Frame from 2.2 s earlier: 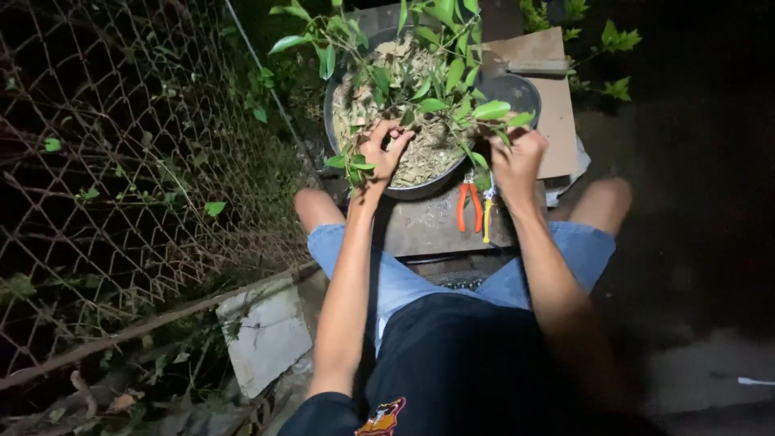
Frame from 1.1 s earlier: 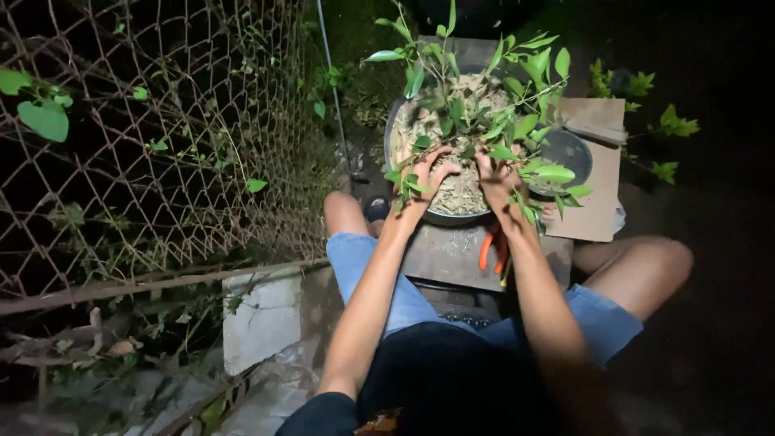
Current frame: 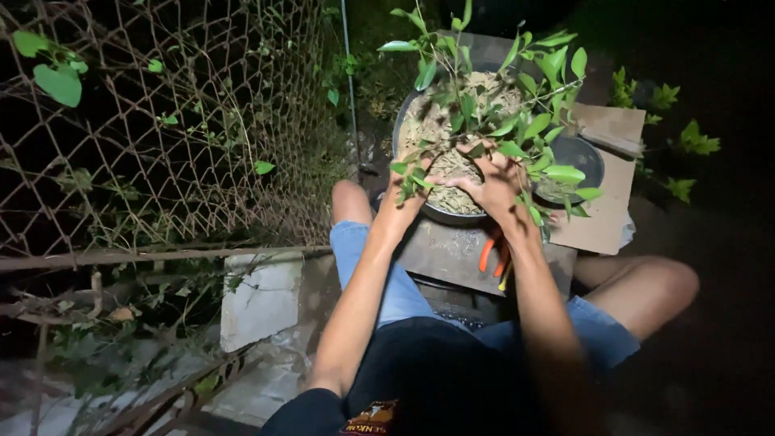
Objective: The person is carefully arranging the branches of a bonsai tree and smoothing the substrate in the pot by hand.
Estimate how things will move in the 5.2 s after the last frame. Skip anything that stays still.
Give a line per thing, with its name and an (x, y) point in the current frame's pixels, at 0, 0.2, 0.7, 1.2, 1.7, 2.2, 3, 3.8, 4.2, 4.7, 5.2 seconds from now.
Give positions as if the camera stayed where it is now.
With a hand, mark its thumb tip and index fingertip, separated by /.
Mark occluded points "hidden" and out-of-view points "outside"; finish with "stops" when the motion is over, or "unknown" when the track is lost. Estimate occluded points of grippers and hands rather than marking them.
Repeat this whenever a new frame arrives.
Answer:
left hand: (419, 178)/(422, 156) (423, 165)/(430, 159) (455, 164)/(464, 148) (454, 162)/(461, 157) (461, 165)/(466, 159) (457, 170)/(465, 172) (460, 170)/(468, 173) (449, 202)/(443, 170) (440, 186)/(435, 163) (428, 183)/(420, 165) (436, 190)/(430, 179)
right hand: (451, 187)/(462, 156) (458, 176)/(462, 161) (466, 177)/(472, 158) (474, 163)/(483, 151) (480, 178)/(484, 165) (526, 202)/(533, 201) (505, 204)/(516, 193) (475, 206)/(489, 184) (471, 184)/(469, 176) (472, 189)/(473, 177) (471, 189)/(477, 176)

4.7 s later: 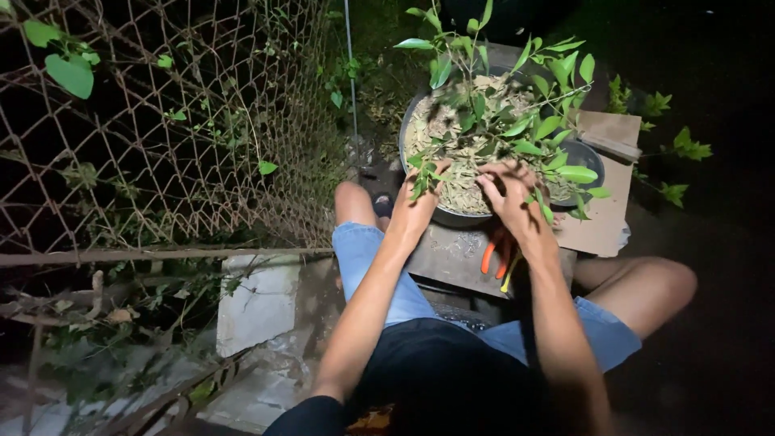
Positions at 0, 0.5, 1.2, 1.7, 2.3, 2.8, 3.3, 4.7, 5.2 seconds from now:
left hand: (439, 179)/(431, 162) (445, 187)/(440, 176) (447, 187)/(453, 171) (473, 179)/(473, 157) (458, 173)/(461, 155) (454, 157)/(445, 159) (463, 146)/(454, 132) (454, 136)/(450, 128) (446, 130)/(437, 135)
right hand: (480, 187)/(481, 175) (479, 187)/(485, 174) (476, 183)/(477, 171) (472, 186)/(473, 169) (470, 174)/(484, 161) (469, 171)/(482, 160) (467, 172)/(483, 158) (477, 167)/(487, 159) (513, 183)/(516, 187)

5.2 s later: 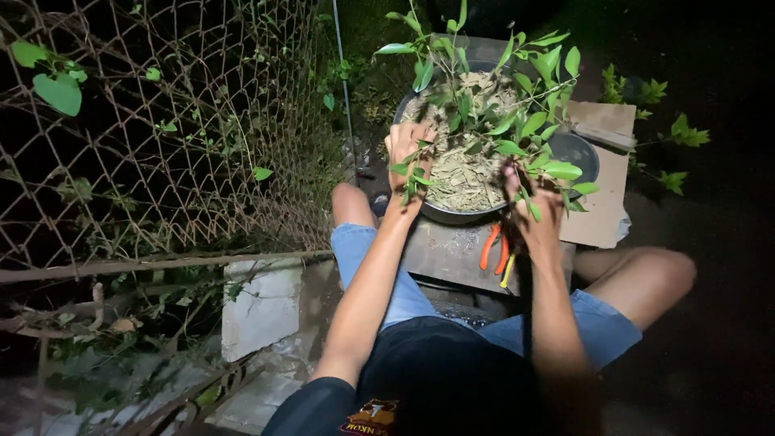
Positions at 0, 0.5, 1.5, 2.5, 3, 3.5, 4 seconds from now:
left hand: (436, 132)/(428, 137) (429, 132)/(426, 142) (424, 157)/(425, 134) (450, 158)/(437, 153) (459, 154)/(439, 154) (449, 154)/(448, 146) (448, 154)/(447, 150)
right hand: (506, 182)/(510, 185) (549, 180)/(561, 162) (456, 171)/(457, 153) (463, 164)/(474, 154) (470, 162)/(480, 156) (472, 163)/(472, 156) (470, 158)/(471, 151)

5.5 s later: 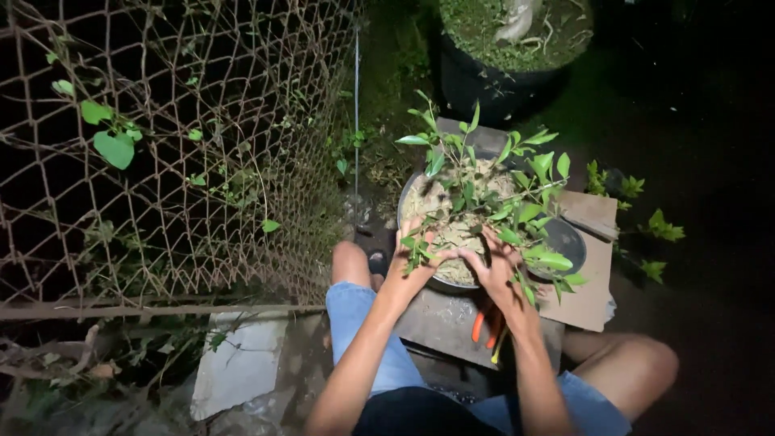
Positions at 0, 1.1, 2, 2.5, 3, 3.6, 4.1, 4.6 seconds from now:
left hand: (454, 250)/(434, 233) (446, 266)/(466, 245) (405, 268)/(440, 263) (402, 280)/(440, 270) (459, 270)/(463, 252) (477, 247)/(471, 242) stops
right hand: (462, 250)/(478, 232) (458, 261)/(482, 233) (466, 256)/(483, 228) (476, 266)/(476, 241) (471, 261)/(479, 235) (482, 262)/(484, 244) (497, 259)/(504, 250) (494, 263)/(502, 257)

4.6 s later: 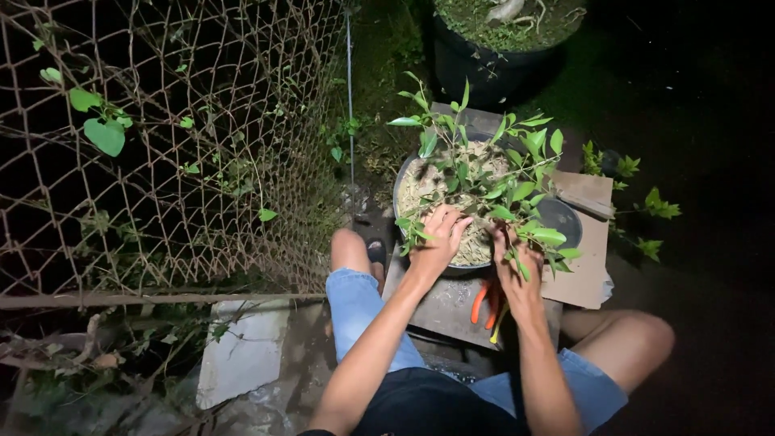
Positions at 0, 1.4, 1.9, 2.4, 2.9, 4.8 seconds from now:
right hand: (490, 244)/(498, 238) (484, 243)/(504, 250) (508, 271)/(517, 264) (577, 226)/(580, 217) (568, 218)/(572, 214) (516, 248)/(505, 235)

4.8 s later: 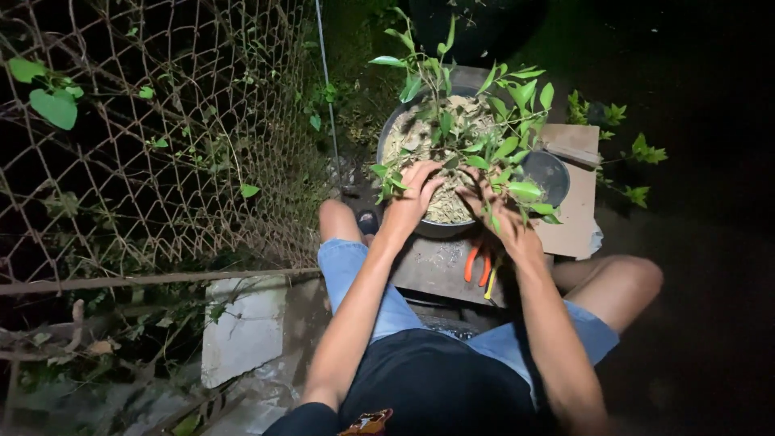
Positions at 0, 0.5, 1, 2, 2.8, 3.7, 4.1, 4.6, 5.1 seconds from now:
left hand: (443, 184)/(443, 170) (429, 189)/(430, 176) (420, 212)/(416, 191) (425, 184)/(418, 172) (434, 171)/(425, 171) (433, 167)/(428, 164) (434, 167)/(432, 164) (453, 192)/(444, 164) (441, 175)/(440, 163)
right hand: (503, 202)/(492, 190) (462, 199)/(458, 176) (438, 202)/(438, 182) (440, 179)/(455, 169) (444, 180)/(460, 169) (432, 203)/(451, 169) (437, 176)/(448, 166) (447, 179)/(463, 169) (452, 209)/(464, 183)

